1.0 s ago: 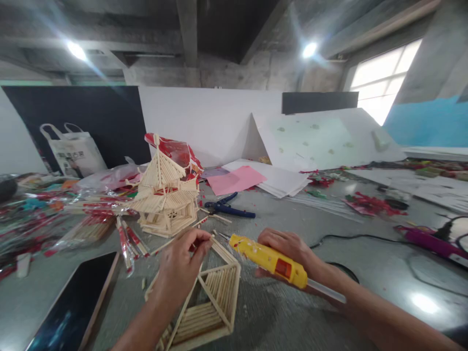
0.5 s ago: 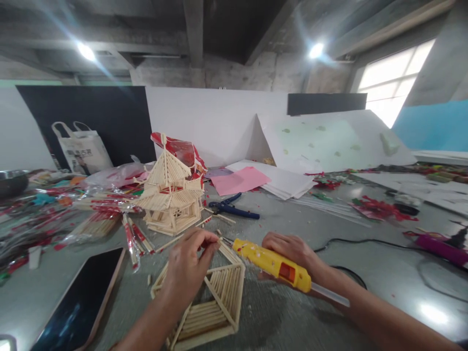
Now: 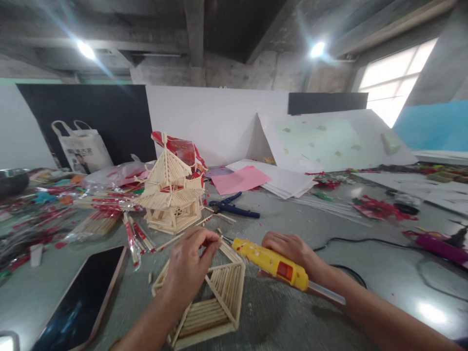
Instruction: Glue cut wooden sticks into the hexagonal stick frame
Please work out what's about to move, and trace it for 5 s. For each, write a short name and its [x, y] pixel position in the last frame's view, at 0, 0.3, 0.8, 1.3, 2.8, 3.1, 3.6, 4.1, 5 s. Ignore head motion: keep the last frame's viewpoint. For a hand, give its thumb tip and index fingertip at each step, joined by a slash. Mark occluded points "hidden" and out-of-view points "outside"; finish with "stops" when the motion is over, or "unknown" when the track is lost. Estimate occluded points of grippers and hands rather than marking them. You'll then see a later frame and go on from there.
yellow hot glue gun: [271, 262] [269, 261] [266, 267] [261, 276] [267, 226] [269, 228] [267, 232] stops
short wooden stick piece: [219, 234] [217, 234] [206, 228] [209, 230] [206, 246] [209, 278] [208, 292] stops
left hand: [216, 243]/[217, 245] [215, 240]/[214, 239] [209, 230]/[206, 232] [210, 231]/[207, 237] [210, 251]/[206, 254] [207, 280]/[207, 281] [201, 292]/[208, 297] [201, 291]/[208, 303] [199, 291]/[206, 302]
right hand: [260, 267]/[266, 258] [260, 258]/[265, 255] [261, 259]/[261, 259] [257, 265]/[259, 269] [275, 233]/[274, 230] [276, 234]/[277, 232] [271, 236]/[274, 236] [271, 238]/[274, 237] [268, 239]/[271, 237]

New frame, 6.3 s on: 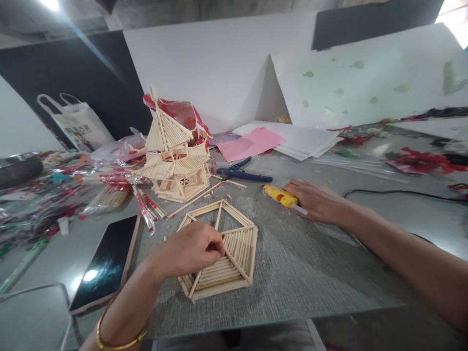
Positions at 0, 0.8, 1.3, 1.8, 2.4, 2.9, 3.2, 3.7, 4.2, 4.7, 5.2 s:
yellow hot glue gun: [282, 196] [281, 198] [289, 203] stops
left hand: [215, 254]/[221, 262] [214, 254]/[219, 263] [216, 254]/[221, 262] [212, 257]/[222, 263] [212, 257]/[222, 265] [217, 253]/[225, 259] [211, 256]/[224, 264] [212, 259]/[223, 269] [210, 235]/[216, 239] [215, 261]/[221, 277] [187, 204]/[189, 195]
right hand: [285, 204]/[286, 201] [284, 206]/[284, 200] [302, 190]/[291, 179] [253, 287]/[250, 277] [245, 289]/[245, 281] [247, 294]/[248, 284] [252, 292]/[248, 283] [248, 293]/[249, 288] [266, 192]/[263, 191] [246, 215]/[249, 216] [237, 192]/[238, 194]

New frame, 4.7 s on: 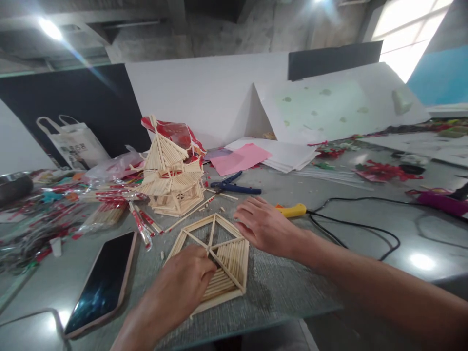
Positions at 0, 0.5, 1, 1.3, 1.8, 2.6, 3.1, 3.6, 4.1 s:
thin wooden stick: [228, 197] hidden hidden hidden [219, 189] [224, 241] [224, 248] [224, 249] [227, 262]
left hand: [210, 270]/[216, 285] [185, 216]/[187, 208] [150, 200]/[149, 195] [159, 203]/[160, 198] [189, 212]/[192, 213] [210, 229]/[213, 228] [203, 228]/[207, 230] [205, 231]/[208, 235] [212, 261]/[216, 266]
right hand: [237, 225]/[240, 225] [229, 204]/[230, 206] [211, 195]/[210, 198] [231, 183]/[231, 183] [232, 206]/[236, 209] [246, 235]/[244, 241] [248, 259]/[248, 268] stops

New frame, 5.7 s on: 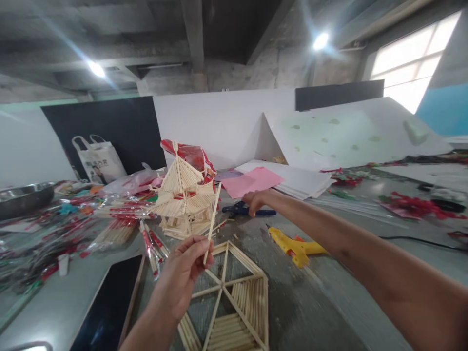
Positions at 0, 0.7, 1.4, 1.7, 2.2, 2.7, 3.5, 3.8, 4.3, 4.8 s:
blue-handled cutting pliers: [244, 210] [255, 211] [245, 244] [244, 244] [243, 246] [240, 237] [234, 225] [233, 226] [232, 223] [228, 218]
thin wooden stick: [213, 222] [213, 216] [221, 216] [222, 219] [220, 219] [220, 217] [210, 226] [211, 229] [215, 239] [220, 251]
left hand: [210, 242]/[209, 245] [213, 238]/[211, 242] [217, 242]/[218, 245] [215, 241]/[211, 241] [213, 239]/[206, 241] [212, 234]/[207, 233] [212, 232]/[206, 225] [209, 236]/[205, 228] [212, 234]/[208, 228] [218, 256]/[220, 256]
right hand: [253, 217]/[246, 206] [277, 223]/[271, 220] [267, 261]/[264, 257] [263, 263]/[262, 258] [263, 263]/[262, 261] [263, 250]/[264, 255] [244, 240]/[252, 236] [242, 242]/[251, 236] [241, 236]/[250, 228] [240, 228]/[239, 214]

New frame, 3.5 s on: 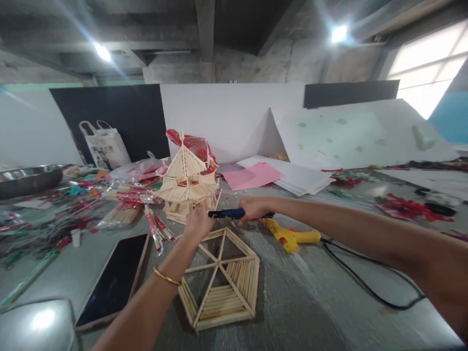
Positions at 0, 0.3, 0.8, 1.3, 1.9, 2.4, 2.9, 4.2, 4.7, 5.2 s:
blue-handled cutting pliers: [233, 214] [232, 215] [230, 212] [228, 208] [238, 211] [238, 211] [238, 211] [238, 211] [238, 211] [241, 217]
thin wooden stick: [211, 214] [211, 216] [214, 224] [219, 235] [224, 276] [224, 278] [225, 279] [223, 280] [229, 250] [222, 234]
left hand: [212, 219]/[207, 213] [209, 222]/[205, 215] [212, 221]/[208, 215] [217, 238]/[218, 239] [218, 278]/[223, 283] [217, 278]/[223, 290] [219, 282]/[223, 290] [219, 281]/[221, 285] [230, 256]/[227, 262] [222, 235]/[222, 238]
right hand: [241, 227]/[249, 224] [239, 229]/[247, 225] [238, 224]/[247, 218] [238, 217]/[238, 205] [241, 231]/[234, 212] [260, 253]/[251, 234] [262, 254]/[254, 236] [264, 254]/[256, 239] [249, 226]/[242, 209] unknown

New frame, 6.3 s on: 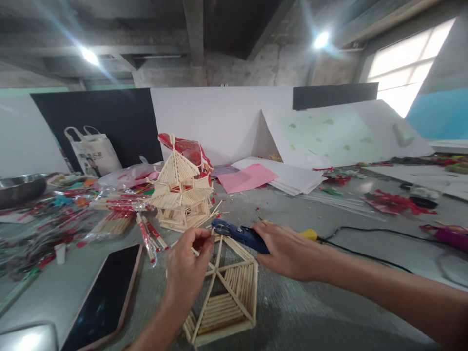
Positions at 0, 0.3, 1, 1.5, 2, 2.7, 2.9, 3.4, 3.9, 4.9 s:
blue-handled cutting pliers: [243, 236] [239, 237] [236, 237] [235, 236] [226, 229] [224, 229] [223, 226] [225, 225] [235, 207] [225, 211]
thin wooden stick: [205, 241] [203, 242] [205, 236] [205, 236] [204, 230] [201, 227] [200, 226] [199, 226] [194, 221] [240, 245]
left hand: [210, 238]/[208, 238] [209, 238]/[207, 238] [209, 238]/[206, 240] [209, 237]/[203, 238] [205, 233]/[195, 235] [202, 231]/[192, 234] [203, 230]/[192, 233] [205, 231]/[194, 230] [200, 229]/[194, 223] [145, 259]/[126, 243]
right hand: [258, 252]/[254, 242] [254, 251]/[254, 246] [253, 250]/[253, 244] [251, 249]/[252, 242] [238, 239]/[246, 239] [227, 248]/[243, 248] [223, 242]/[240, 242] [226, 244]/[249, 244] [237, 219]/[249, 211] [236, 237]/[240, 245]

